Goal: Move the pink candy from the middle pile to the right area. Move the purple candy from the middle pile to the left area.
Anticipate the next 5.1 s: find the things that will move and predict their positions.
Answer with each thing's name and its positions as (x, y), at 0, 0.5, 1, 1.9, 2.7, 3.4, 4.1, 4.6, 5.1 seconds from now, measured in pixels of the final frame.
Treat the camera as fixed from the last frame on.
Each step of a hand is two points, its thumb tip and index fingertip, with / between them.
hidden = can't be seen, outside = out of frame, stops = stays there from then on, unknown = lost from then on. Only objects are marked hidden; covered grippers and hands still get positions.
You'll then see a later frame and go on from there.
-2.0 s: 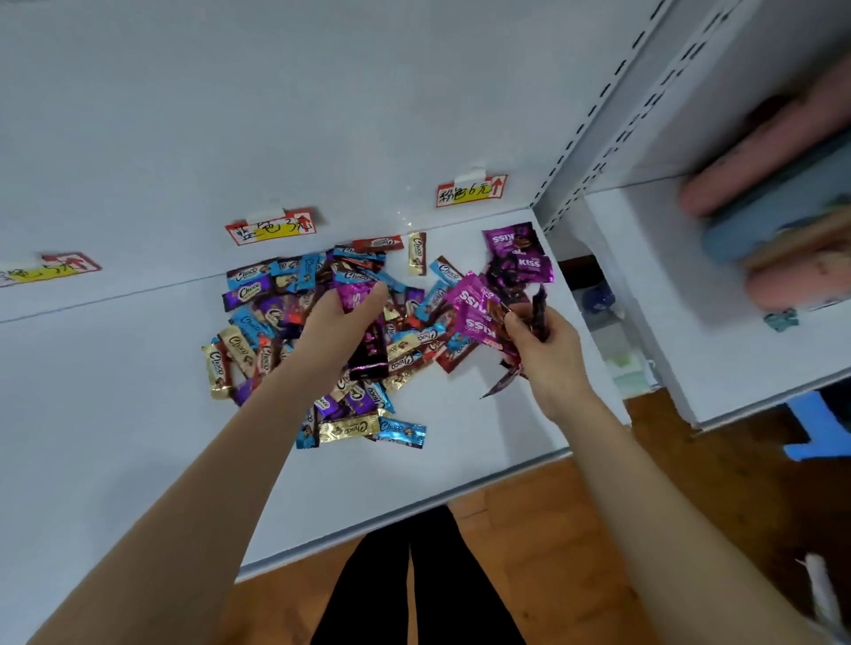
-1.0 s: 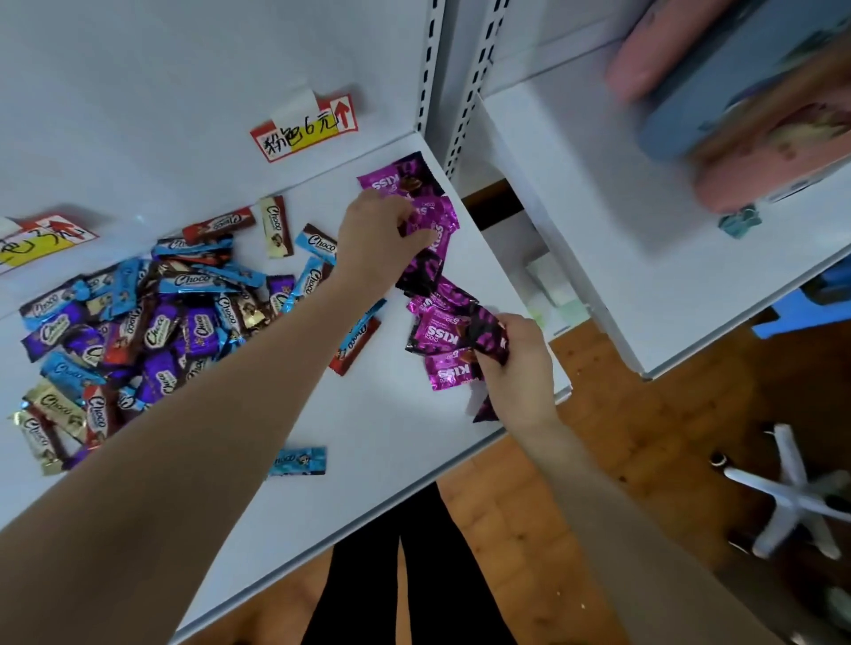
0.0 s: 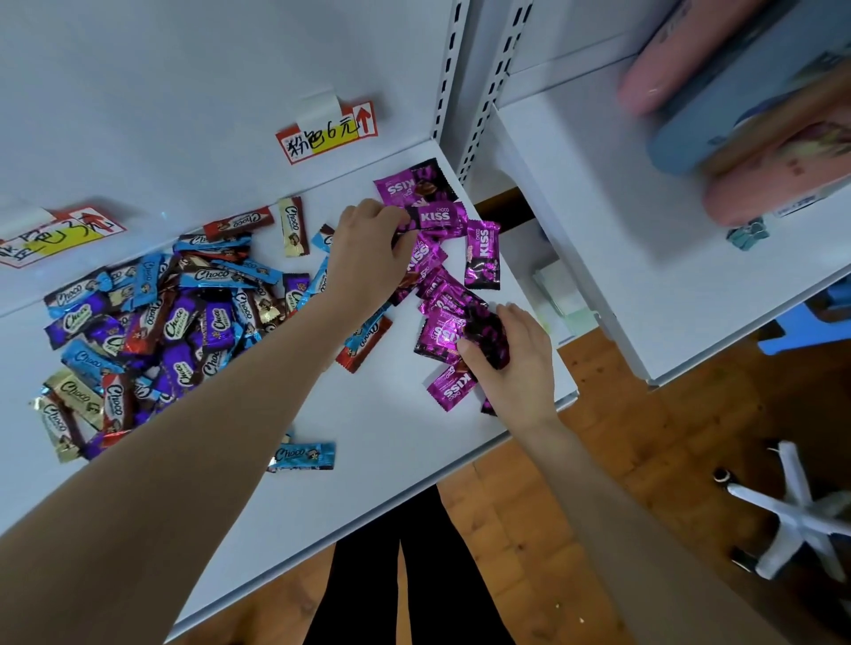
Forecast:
bunch of pink KISS candy packets: (468, 339) (467, 339) (447, 342) stops
pink KISS candy packet: hidden hidden hidden hidden hidden hidden (148, 298) (431, 263) (464, 243)
left hand: (406, 223)/(403, 213) (374, 238)/(374, 222) (261, 299)/(266, 289) (154, 469)/(135, 441) (123, 401)/(104, 350) (138, 331)/(136, 284) (115, 374)/(104, 350) (259, 340)/(252, 311) (259, 352)/(250, 325)
right hand: (460, 339)/(494, 301) (466, 327)/(491, 296) (397, 302)/(402, 280) (216, 393)/(203, 351) (221, 426)/(236, 398) (194, 317)/(199, 320) (165, 278)/(184, 287) (440, 238)/(455, 240) (458, 251)/(470, 251)

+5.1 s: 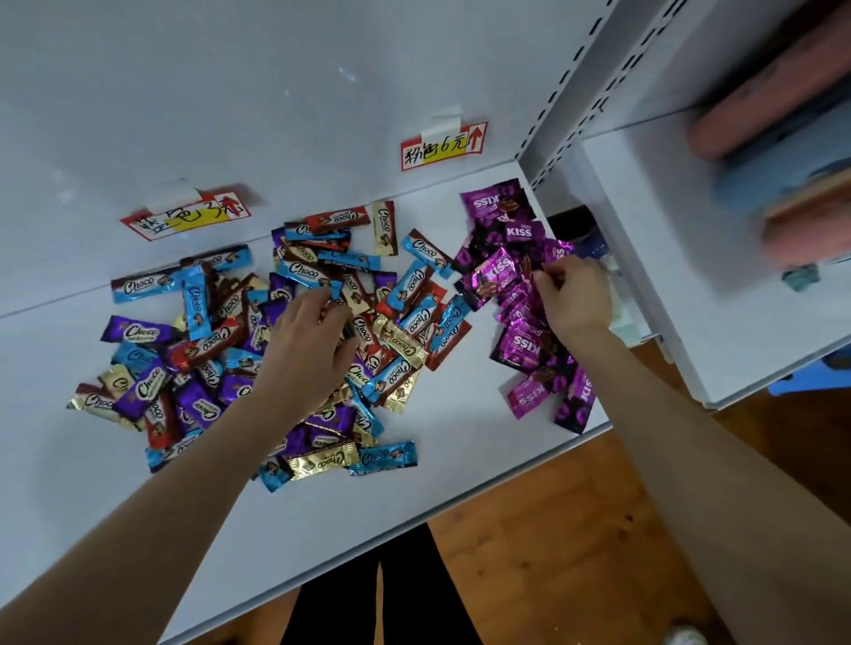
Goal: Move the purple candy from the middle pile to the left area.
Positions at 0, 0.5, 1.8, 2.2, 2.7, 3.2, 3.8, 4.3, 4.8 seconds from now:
pink KISS candy packet: (548, 259) (544, 259) (539, 279) stops
handful of purple Choco candies: hidden hidden hidden (378, 306) (286, 307) (368, 310) (411, 344) (404, 354) (341, 397)
left hand: (347, 342)/(339, 316) (339, 342)/(335, 316) (297, 372)/(295, 354) (306, 373)/(298, 346) (225, 388)/(220, 374) (236, 350)/(214, 322) (315, 367)/(322, 329) (315, 343)/(314, 315) (245, 446)/(238, 428)
right hand: (538, 266)/(545, 267) (532, 258)/(530, 262) (348, 357)/(364, 362) (373, 311)/(383, 306) (261, 328)/(301, 313) (359, 329)/(354, 323) (398, 351)/(397, 355) (393, 362)/(397, 370) (322, 415)/(346, 392)

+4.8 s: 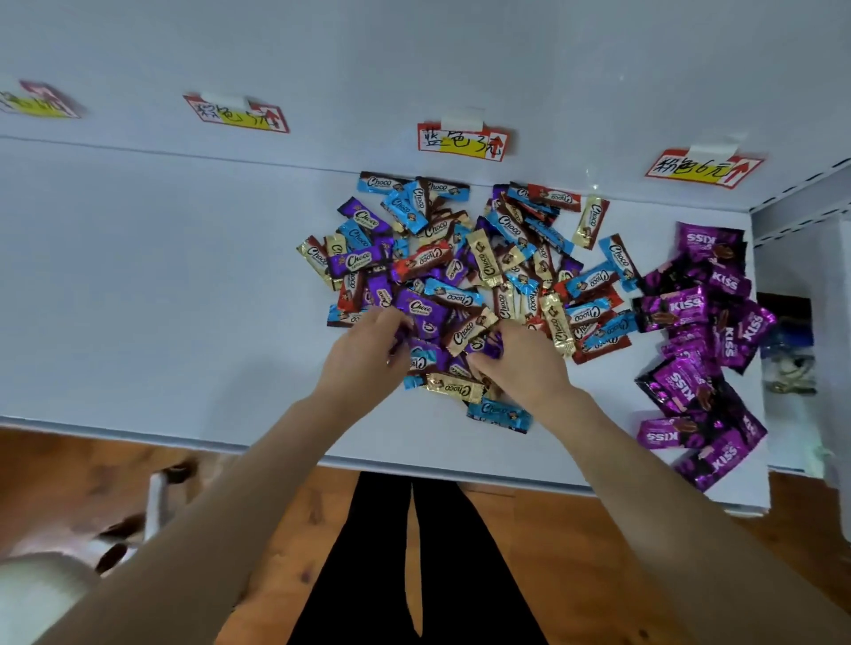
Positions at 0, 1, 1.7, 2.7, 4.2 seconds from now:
handful of purple Choco candies: (488, 344) (503, 332) (464, 298) (478, 308) (537, 336)
handful of purple Choco candies: (400, 343) (386, 318) (371, 283) (367, 291) (434, 304)
left hand: (408, 340)/(407, 324) (391, 335)/(397, 309) (378, 290)/(362, 291) (375, 295)/(359, 307) (440, 316)/(426, 306)
right hand: (467, 350)/(492, 343) (484, 324)/(497, 323) (438, 293)/(450, 297) (466, 308)/(491, 300) (511, 329)/(516, 324)

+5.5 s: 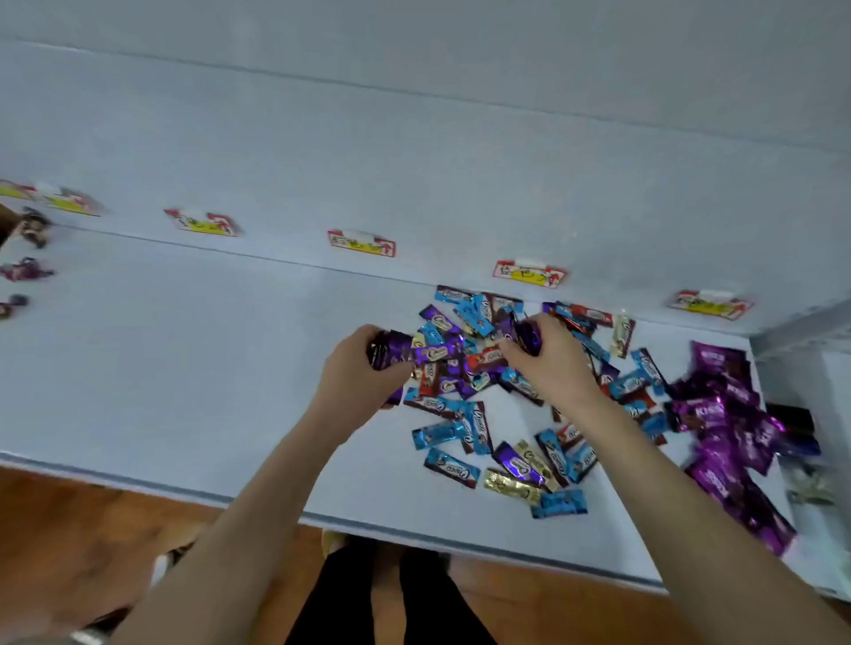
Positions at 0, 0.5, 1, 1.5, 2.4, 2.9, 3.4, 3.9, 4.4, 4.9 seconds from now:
handful of purple Choco candies: (524, 334) (172, 281) (48, 322) (175, 253) (213, 285) (217, 293) stops
handful of purple Choco candies: (390, 352) (29, 369) outside (115, 320) (198, 345) (174, 342) stops
left hand: (408, 362)/(398, 345) (9, 375)/outside outside (93, 327)/(86, 313) (187, 346)/(175, 308) (172, 318)/(188, 295) (310, 397)/(327, 357) (429, 472)/(433, 431) (499, 400)/(496, 373) (465, 409)/(458, 389)
right hand: (501, 338)/(515, 337) (161, 297)/(175, 294) (40, 336)/(49, 332) (163, 265)/(178, 259) (193, 299)/(220, 270) (324, 298)/(350, 286) (537, 496)/(567, 472) (666, 575)/(683, 547) (703, 436)/(710, 421) (542, 419)/(541, 415)

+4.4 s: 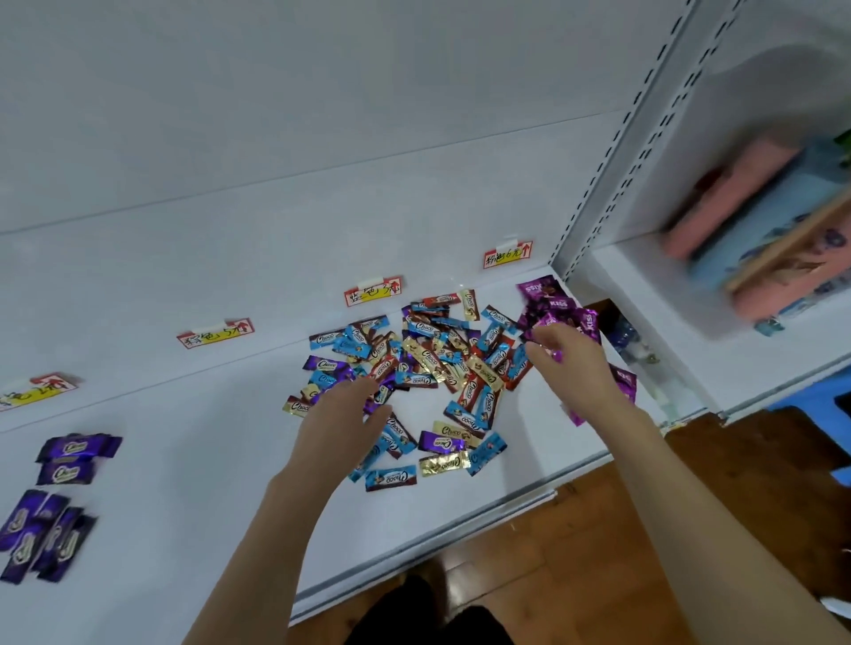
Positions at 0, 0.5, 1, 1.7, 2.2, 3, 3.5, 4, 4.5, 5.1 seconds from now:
handful of purple Choco candies: (441, 443) (441, 443) (432, 433) (458, 376) (400, 367) (382, 366) (447, 338) (406, 351) (412, 347) (439, 325)
handful of purple Choco candies: hidden hidden hidden hidden (335, 417) (335, 385) (349, 378) (351, 379) (342, 402) (367, 413)
left hand: (386, 394)/(376, 376) (370, 420)/(360, 409) (377, 412)/(367, 403) (391, 392)/(377, 380) (341, 414)/(337, 409) (342, 381)/(328, 384) (362, 382)/(336, 387) (353, 386)/(346, 388) (355, 407)/(349, 404) (369, 417)/(355, 410)
right hand: (527, 340)/(530, 328) (435, 394)/(435, 392) (429, 424)/(432, 419) (457, 377)/(456, 364) (386, 372)/(390, 366) (370, 369)/(372, 357) (449, 343)/(447, 345) (391, 356)/(418, 368) (405, 360)/(416, 363) (427, 330)/(430, 333)

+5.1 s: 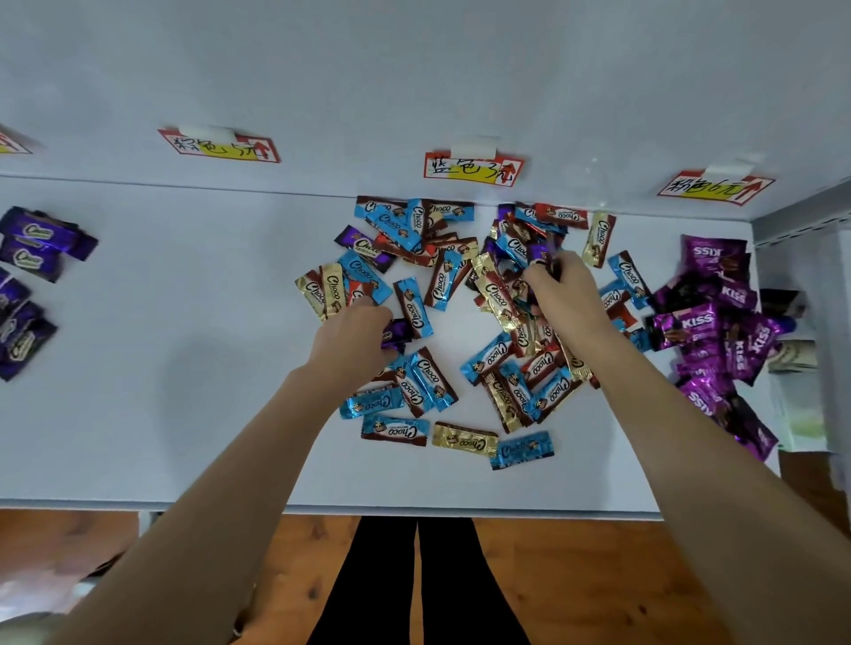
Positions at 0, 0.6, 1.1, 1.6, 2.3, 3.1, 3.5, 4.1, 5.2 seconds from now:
handful of purple Choco candies: (543, 259) (491, 231) (526, 262) (552, 261) (504, 260) (521, 241) (487, 264) (472, 276) (616, 353)
handful of purple Choco candies: (396, 334) (376, 316) (339, 236) (367, 232) (355, 233) (357, 257) (362, 268) (358, 273) (487, 304)
left hand: (397, 341)/(384, 323) (381, 321)/(368, 322) (349, 241)/(339, 249) (379, 245)/(352, 235) (378, 245)/(353, 234) (391, 268)/(374, 259) (396, 278)/(377, 269) (390, 284)/(373, 276) (514, 321)/(491, 323)
right hand: (523, 261)/(524, 264) (477, 250)/(501, 256) (501, 264)/(502, 265) (535, 267)/(534, 272) (494, 270)/(495, 274) (501, 245)/(502, 258) (477, 272)/(482, 280) (463, 287)/(477, 298) (601, 353)/(613, 371)

